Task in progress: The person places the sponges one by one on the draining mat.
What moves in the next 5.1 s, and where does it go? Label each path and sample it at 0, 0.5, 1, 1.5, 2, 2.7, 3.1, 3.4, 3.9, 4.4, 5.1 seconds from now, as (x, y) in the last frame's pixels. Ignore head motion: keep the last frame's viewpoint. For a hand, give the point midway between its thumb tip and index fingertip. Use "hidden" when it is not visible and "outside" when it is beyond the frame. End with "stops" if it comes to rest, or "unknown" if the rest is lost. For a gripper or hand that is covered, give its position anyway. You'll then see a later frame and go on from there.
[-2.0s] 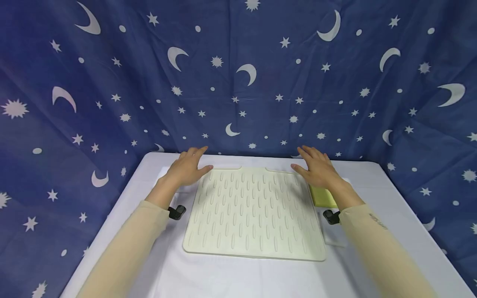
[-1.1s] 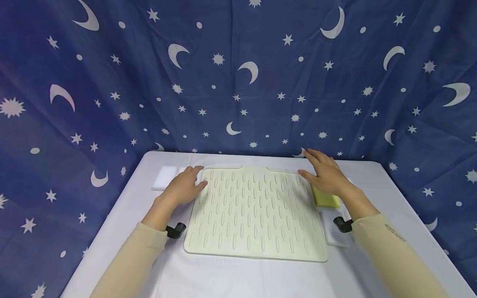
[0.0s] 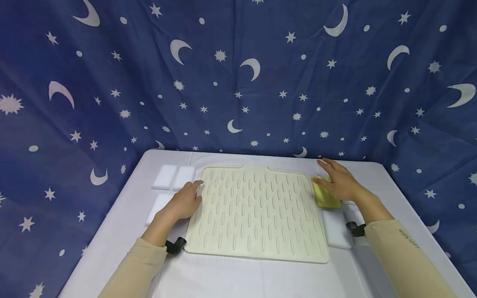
yellow sponge: (326, 195) (326, 195) (326, 195) (324, 192) (324, 192) (324, 192) (323, 192) (322, 191) (321, 188) (317, 185) (309, 186)
right hand: (314, 170) (316, 168) (317, 175) (317, 186) (316, 190) (316, 192) (316, 192) (316, 191) (315, 188) (311, 186) (303, 186)

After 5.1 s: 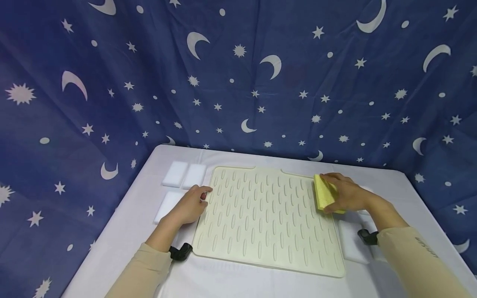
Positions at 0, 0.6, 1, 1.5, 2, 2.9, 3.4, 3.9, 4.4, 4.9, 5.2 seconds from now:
yellow sponge: (327, 194) (320, 194) (316, 195) stops
right hand: (320, 193) (312, 193) (308, 193) (305, 194) (304, 194) (304, 194) (305, 194) (310, 195) (317, 197) (324, 201) (328, 205)

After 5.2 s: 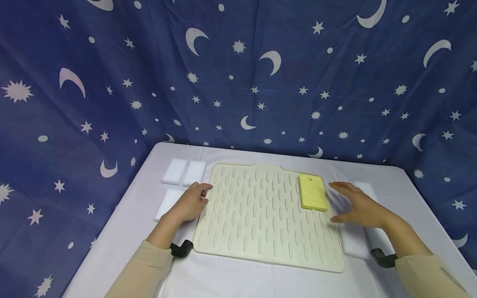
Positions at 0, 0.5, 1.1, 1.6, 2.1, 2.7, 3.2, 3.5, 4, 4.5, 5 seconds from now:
white sponge: (354, 238) (354, 238) (354, 238) (354, 238) (353, 235) (353, 235) (352, 234) (352, 231) (348, 230) (341, 228) (333, 229)
right hand: (328, 202) (335, 209) (342, 219) (342, 227) (343, 235) (343, 236) (343, 235) (344, 232) (339, 230) (332, 229) (326, 230)

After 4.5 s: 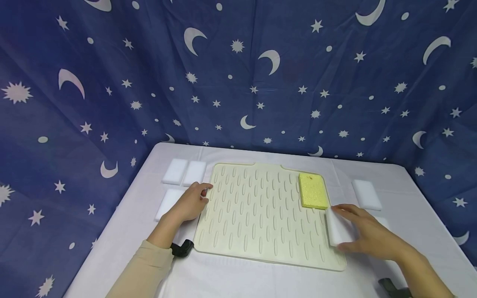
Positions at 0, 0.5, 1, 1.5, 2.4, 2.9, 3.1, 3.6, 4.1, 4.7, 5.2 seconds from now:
white sponge: (341, 227) (333, 228) (327, 229) (323, 229) stops
right hand: (332, 228) (326, 228) (319, 228) (315, 230) (312, 229) (312, 231) (312, 230) (316, 229) (326, 226) (340, 224) (352, 228)

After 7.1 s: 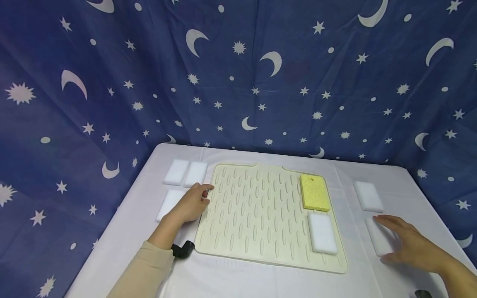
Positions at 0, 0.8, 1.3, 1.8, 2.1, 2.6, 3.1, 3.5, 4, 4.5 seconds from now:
white sponge: (382, 238) (382, 237) (379, 235) (375, 232) (371, 230) (365, 226) (354, 224) (346, 222) (334, 221) (322, 222)
right hand: (376, 238) (374, 236) (370, 234) (366, 232) (361, 231) (353, 228) (343, 226) (335, 222) (323, 222) (311, 223)

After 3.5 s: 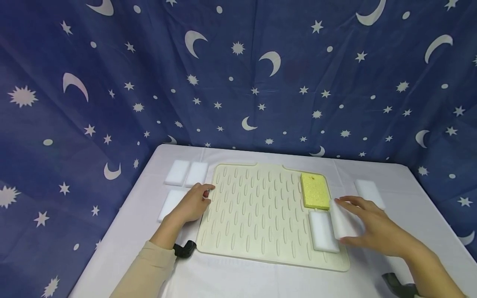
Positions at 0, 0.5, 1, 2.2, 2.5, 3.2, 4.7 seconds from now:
white sponge: (345, 219) (333, 219) (322, 221) (303, 223) (298, 223) (294, 226) (292, 226)
right hand: (335, 221) (324, 220) (312, 221) (294, 222) (290, 223) (284, 224) (282, 226)

